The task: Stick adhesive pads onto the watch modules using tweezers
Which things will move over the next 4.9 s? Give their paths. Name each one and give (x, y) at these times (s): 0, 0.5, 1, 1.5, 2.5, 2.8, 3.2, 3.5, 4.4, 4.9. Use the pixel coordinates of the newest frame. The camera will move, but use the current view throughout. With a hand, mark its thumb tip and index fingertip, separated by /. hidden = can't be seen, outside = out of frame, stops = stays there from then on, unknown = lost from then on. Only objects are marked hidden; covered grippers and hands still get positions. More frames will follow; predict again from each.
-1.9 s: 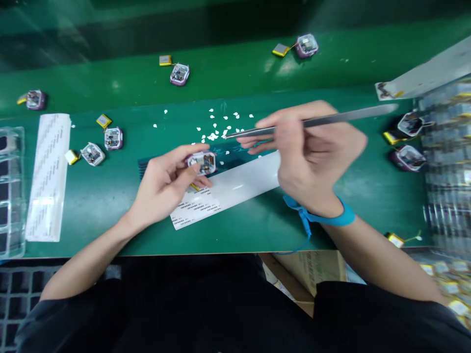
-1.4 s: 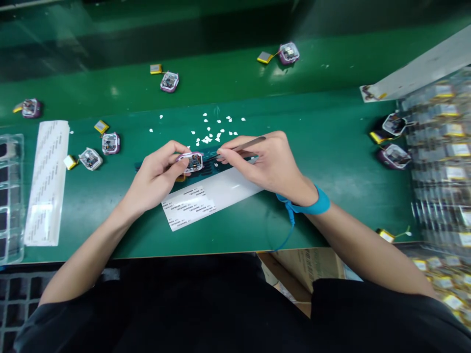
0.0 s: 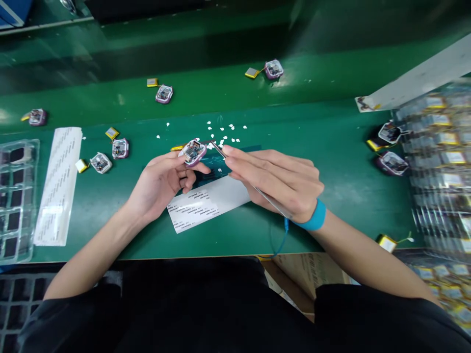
metal tweezers: (254, 185) (234, 202) (230, 206) (228, 206) (227, 194) (228, 192) (246, 178) (234, 183) (240, 184) (236, 177)
purple watch module with battery: (193, 152) (177, 157) (176, 162) (177, 162) hidden hidden (88, 98) stops
purple watch module with battery: (165, 94) (165, 94) (165, 94) (165, 94) (165, 94) (131, 102) (199, 159) (205, 173) (201, 181) (203, 185)
left hand: (190, 156)/(200, 162) (190, 157)/(182, 161) (192, 161)/(189, 158) (195, 161)/(188, 155) (123, 89)/(119, 88) (144, 104)/(133, 100) (199, 144)/(197, 133) (213, 168)/(211, 161) (213, 176)/(209, 174) (219, 182)/(216, 177)
right hand: (233, 176)/(214, 173) (218, 195)/(208, 190) (214, 199)/(201, 198) (213, 199)/(201, 195) (219, 186)/(209, 178) (217, 184)/(207, 177) (228, 174)/(218, 161) (223, 174)/(217, 167) (229, 170)/(214, 173) (239, 163)/(216, 155)

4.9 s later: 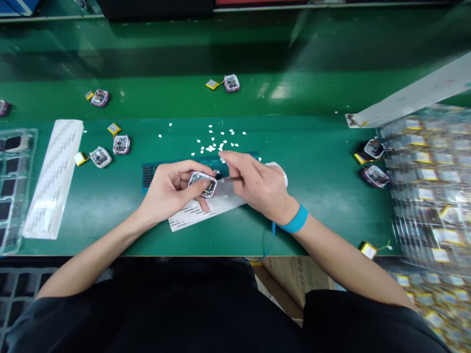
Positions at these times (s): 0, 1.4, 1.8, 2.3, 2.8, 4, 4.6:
metal tweezers: (234, 179) (251, 160) (239, 173) (228, 181) (230, 174) (241, 158) (241, 159)
left hand: (218, 183)/(215, 178) (216, 181)/(209, 176) (209, 175)/(208, 173) (208, 178)/(209, 176) (209, 178)/(209, 175) (213, 193)/(218, 174) (210, 185)/(220, 176)
right hand: (237, 166)/(217, 157) (223, 159)/(219, 179) (227, 160)/(224, 190) (215, 186)/(216, 199) (217, 180)/(217, 190) (226, 153)/(219, 171) (226, 156)/(216, 173)

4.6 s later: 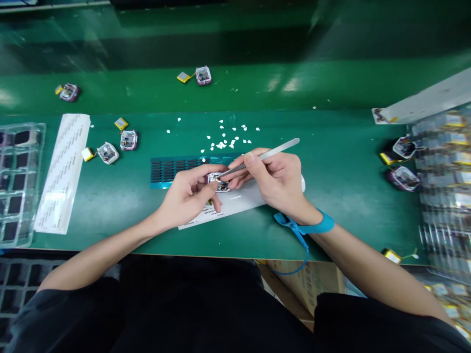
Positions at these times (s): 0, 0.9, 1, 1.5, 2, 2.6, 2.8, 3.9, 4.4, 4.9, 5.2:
metal tweezers: (259, 158) (255, 159) (251, 161) (275, 160) (268, 197) (250, 215) (243, 217) (253, 210) (250, 208) (252, 201) (254, 179)
purple watch module with battery: (219, 182) (216, 173) (219, 177) (218, 180) (206, 161) (200, 165) (200, 166) (203, 164) (157, 128) (105, 87) (105, 87)
purple watch module with battery: (203, 76) (203, 76) (203, 76) (203, 76) (203, 76) (203, 76) (203, 76) (203, 76) (203, 76) (174, 84) (222, 155)
left hand: (222, 185)/(232, 175) (209, 171)/(215, 172) (209, 178)/(219, 177) (211, 183)/(223, 183) (209, 165)/(211, 169) (208, 167)/(195, 175) (208, 168)/(195, 177) (214, 168)/(208, 160) unknown
right hand: (242, 153)/(229, 171) (237, 156)/(234, 177) (232, 161)/(234, 180) (248, 154)/(236, 148) (240, 182)/(224, 173) (221, 199)/(211, 197) (217, 204)/(210, 198) (225, 198)/(213, 193) (222, 193)/(220, 185) (232, 187)/(222, 177) (252, 170)/(230, 164)

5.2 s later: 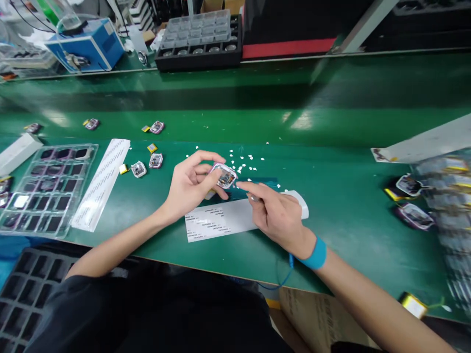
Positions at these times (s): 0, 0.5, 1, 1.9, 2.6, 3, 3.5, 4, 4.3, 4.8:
metal tweezers: (255, 199) (248, 217) (249, 206) (250, 211) (245, 216) (248, 209) (244, 213) (244, 204) (253, 194) (258, 191)
purple watch module with battery: (224, 176) (226, 190) (223, 188) (227, 200) (224, 199) (224, 197) (223, 195) (222, 198) (221, 199) (231, 199)
left hand: (230, 170)/(222, 162) (233, 189)/(226, 185) (232, 186)/(220, 185) (233, 202)/(232, 197) (232, 199)/(231, 197) (228, 193)/(229, 192) (227, 194)/(229, 189) (229, 199)/(229, 196) (232, 200)/(227, 197) (234, 203)/(233, 196)
right hand: (253, 192)/(235, 185) (235, 198)/(235, 193) (234, 199)/(234, 193) (251, 193)/(233, 193) (243, 196)/(233, 192) (242, 190)/(232, 185) (244, 196)/(231, 191) (239, 199)/(227, 196) (230, 196)/(230, 195) (238, 191)/(236, 198)

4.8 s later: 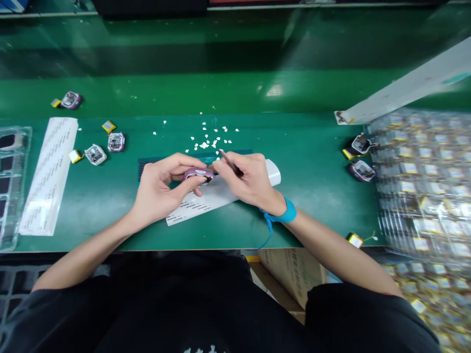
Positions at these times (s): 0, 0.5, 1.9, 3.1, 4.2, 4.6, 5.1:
metal tweezers: (231, 164) (228, 156) (243, 148) (245, 156) (232, 168) (244, 158) (221, 190)
purple watch module with battery: (199, 176) (184, 213) (194, 194) (208, 185) (199, 180) (167, 149) (173, 153)
left hand: (207, 180)/(205, 172) (185, 211)/(193, 208) (205, 195)/(208, 192) (213, 189)/(218, 179) (194, 180)/(203, 177) (175, 155)/(181, 157) (177, 154)/(173, 159)
right hand: (210, 166)/(211, 174) (216, 154)/(208, 166) (236, 132)/(226, 157) (232, 148)/(225, 170) (217, 170)/(209, 172) (230, 153)/(214, 148) (212, 187)/(197, 186)

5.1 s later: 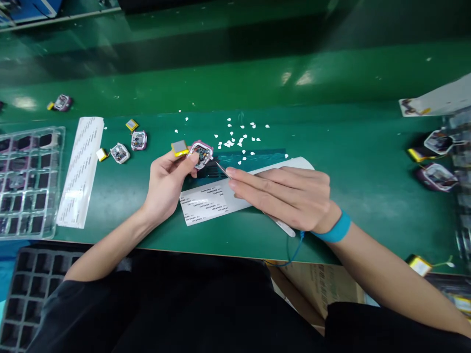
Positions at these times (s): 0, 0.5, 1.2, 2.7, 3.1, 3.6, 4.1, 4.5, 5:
metal tweezers: (254, 197) (244, 209) (244, 210) (242, 199) (272, 203) (249, 185) (250, 171) (246, 194) (245, 190)
purple watch module with battery: (201, 154) (201, 161) (203, 160) (149, 93) stops
purple watch module with battery: (138, 140) (138, 140) (138, 140) (140, 138) (191, 138) (217, 180) (218, 181) (219, 190) (218, 185)
left hand: (204, 154)/(198, 160) (208, 160)/(202, 163) (214, 161)/(204, 159) (146, 135)/(145, 131) (207, 130)/(202, 139) (225, 181)/(231, 178) (222, 180)/(229, 178) (227, 182)/(233, 189) (223, 185)/(220, 171)
right hand: (242, 193)/(226, 192) (233, 197)/(221, 193) (230, 201)/(217, 193) (234, 193)/(220, 186) (253, 186)/(234, 182) (235, 180)/(228, 178) (233, 174)/(231, 175) (246, 179)/(227, 176) (249, 174)/(231, 171)

